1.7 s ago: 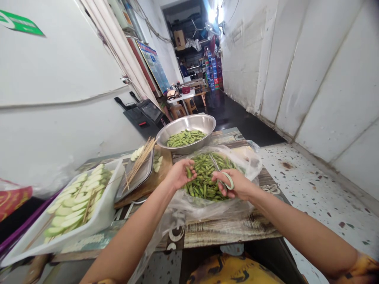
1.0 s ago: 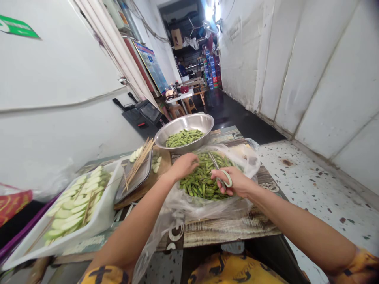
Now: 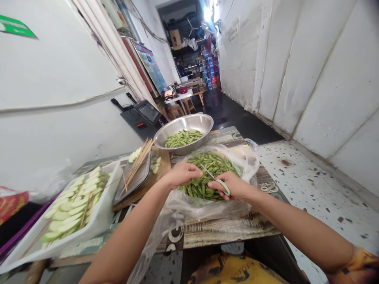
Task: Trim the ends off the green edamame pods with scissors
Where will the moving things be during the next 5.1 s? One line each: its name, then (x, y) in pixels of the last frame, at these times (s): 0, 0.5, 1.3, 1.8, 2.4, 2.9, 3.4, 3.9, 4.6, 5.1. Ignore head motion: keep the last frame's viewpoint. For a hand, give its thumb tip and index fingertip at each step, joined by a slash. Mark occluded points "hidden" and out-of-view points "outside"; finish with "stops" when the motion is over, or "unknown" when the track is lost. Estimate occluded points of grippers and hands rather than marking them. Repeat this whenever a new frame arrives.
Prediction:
scissors with pale green handles: (216, 179) (216, 177) (224, 171) (225, 168) (218, 172) (218, 174) (215, 178) (216, 178) (220, 172) (220, 172)
handful of green edamame pods: (196, 173) (196, 168) (178, 157) (184, 160) (190, 163) (195, 167) (196, 174) (195, 166) (191, 164) (196, 164)
left hand: (206, 173)/(200, 177) (200, 163)/(195, 168) (180, 151)/(178, 149) (193, 160)/(194, 160) (197, 162)/(198, 163) (204, 163)/(202, 169) (206, 171)/(203, 176) (196, 164)/(193, 164) (190, 160)/(189, 160) (202, 166)/(202, 165)
right hand: (206, 185)/(216, 192) (207, 179)/(209, 189) (213, 165)/(213, 175) (215, 163)/(215, 171) (209, 174)/(212, 182) (207, 177)/(218, 187) (206, 185)/(220, 191) (207, 178)/(210, 188) (211, 171)/(214, 181) (211, 169)/(213, 178)

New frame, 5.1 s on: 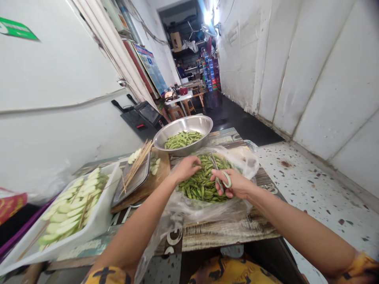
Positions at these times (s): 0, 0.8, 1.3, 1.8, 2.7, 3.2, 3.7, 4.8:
scissors with pale green handles: (219, 174) (216, 180) (215, 183) (214, 180) (224, 170) (226, 163) (217, 176) (216, 179)
handful of green edamame pods: (195, 165) (198, 172) (191, 176) (190, 169) (168, 122) hidden hidden hidden
handful of green edamame pods: hidden hidden hidden hidden hidden (200, 165) (201, 168) (201, 173)
left hand: (201, 168)/(202, 166) (205, 172)/(203, 175) (198, 175)/(196, 178) (194, 164)/(190, 166) (171, 127)/(171, 120) (200, 169)/(202, 168) (206, 167)/(206, 167) (206, 174)/(206, 174)
right hand: (210, 170)/(212, 180) (207, 181)/(213, 191) (205, 187)/(214, 196) (206, 179)/(207, 190) (214, 164)/(214, 174) (217, 161)/(218, 169) (208, 181)/(219, 188) (207, 184)/(221, 190)

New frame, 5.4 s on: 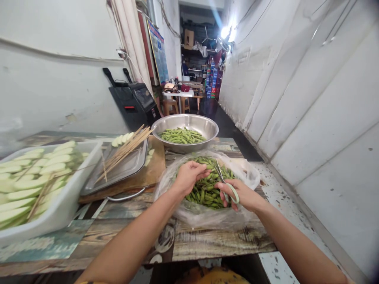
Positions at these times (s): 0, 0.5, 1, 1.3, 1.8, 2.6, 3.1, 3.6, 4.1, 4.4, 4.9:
scissors with pale green handles: (224, 183) (222, 180) (232, 175) (230, 175) (226, 180) (225, 179) (224, 182) (225, 185) (231, 173) (231, 174) (228, 179)
handful of green edamame pods: (206, 170) (208, 172) (204, 171) (204, 174) (207, 172) (207, 168) (208, 173) (208, 175) (202, 175) (208, 187) (205, 175)
left hand: (209, 165)/(202, 168) (211, 167)/(204, 171) (207, 171)/(207, 173) (209, 175)/(209, 175) (214, 171)/(211, 171) (211, 166)/(208, 167) (213, 174)/(211, 176) (213, 175)/(212, 178) (209, 174)/(208, 175) (211, 195)/(212, 189) (210, 179)/(211, 176)
right hand: (216, 185)/(222, 195) (214, 180)/(214, 190) (227, 168)/(223, 179) (224, 172)/(221, 182) (219, 185)/(226, 193) (218, 182)/(218, 190) (216, 188)/(219, 192) (217, 192)/(223, 197) (224, 172)/(224, 181) (222, 176)/(224, 183) (221, 183)/(226, 190)

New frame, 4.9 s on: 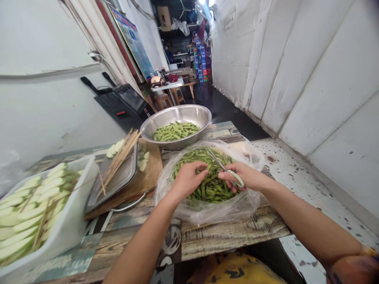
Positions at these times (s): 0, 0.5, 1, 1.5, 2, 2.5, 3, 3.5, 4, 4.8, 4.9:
scissors with pale green handles: (226, 170) (224, 175) (223, 171) (223, 175) (232, 159) (229, 165) (225, 168) (225, 172) (224, 176) (226, 171) (225, 173)
handful of green edamame pods: (202, 169) (203, 167) (199, 165) (203, 167) (200, 165) (208, 165) (199, 160) (202, 164) (205, 170) (202, 164) (205, 165)
left hand: (208, 172)/(209, 169) (210, 169)/(209, 168) (206, 165)/(202, 165) (211, 165)/(207, 167) (209, 165)/(207, 167) (214, 165)/(211, 165) (206, 158)/(204, 159) (211, 162)/(209, 164) (215, 168)/(209, 173) (204, 159)/(198, 162) (206, 161)/(199, 164)
right hand: (218, 176)/(226, 182) (216, 184)/(227, 188) (215, 179)/(226, 185) (214, 183)/(224, 187) (223, 162)/(231, 172) (219, 170)/(230, 176) (217, 176)/(225, 179) (217, 181)/(223, 182) (216, 184)/(232, 190) (217, 177)/(227, 185) (216, 178)/(226, 185)

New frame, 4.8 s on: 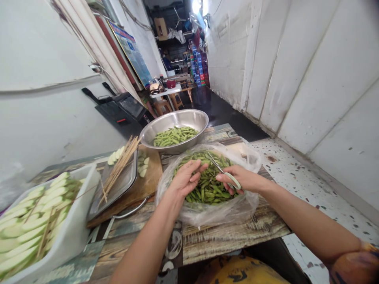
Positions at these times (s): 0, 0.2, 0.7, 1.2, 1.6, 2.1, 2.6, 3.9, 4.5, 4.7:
scissors with pale green handles: (224, 173) (223, 174) (222, 179) (228, 162) (227, 163) (223, 166) (223, 166) (229, 159) (227, 167) (224, 172)
handful of green edamame pods: (201, 167) (203, 167) (199, 170) (151, 109) hidden hidden hidden hidden hidden hidden
left hand: (202, 162)/(197, 165) (204, 163)/(198, 167) (202, 162)/(197, 166) (160, 110)/(157, 107) (188, 162)/(190, 162) (193, 166)/(194, 163) (202, 166)/(196, 162) (210, 186)/(211, 173) (206, 159)/(206, 161) (206, 162)/(206, 164)
right hand: (215, 179)/(225, 186) (214, 181)/(225, 187) (212, 182)/(221, 190) (220, 161)/(220, 169) (216, 165)/(224, 175) (213, 167)/(220, 175) (212, 167)/(219, 174) (218, 160)/(223, 168) (217, 167)/(218, 171) (215, 177)/(221, 184)

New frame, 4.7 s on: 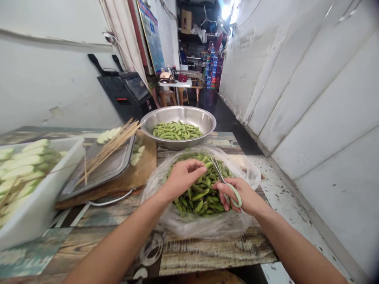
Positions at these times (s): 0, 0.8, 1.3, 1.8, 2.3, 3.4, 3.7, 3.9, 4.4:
scissors with pale green handles: (225, 184) (220, 187) (217, 178) (213, 189) (213, 189) (216, 204) (217, 196) (218, 197) (215, 202)
green edamame pod: (204, 166) (203, 173) (183, 154) (180, 155) (183, 160) (191, 170) (196, 171) stops
left hand: (209, 169)/(207, 170) (207, 175)/(205, 179) (185, 155)/(184, 157) (181, 156)/(180, 156) (185, 161)/(181, 159) (196, 164)/(192, 166) (199, 165)/(193, 169) (199, 166)/(194, 169) (200, 168)/(198, 164)
right hand: (215, 187)/(218, 196) (210, 192)/(222, 203) (219, 194)/(221, 176) (208, 244)/(209, 243) unknown

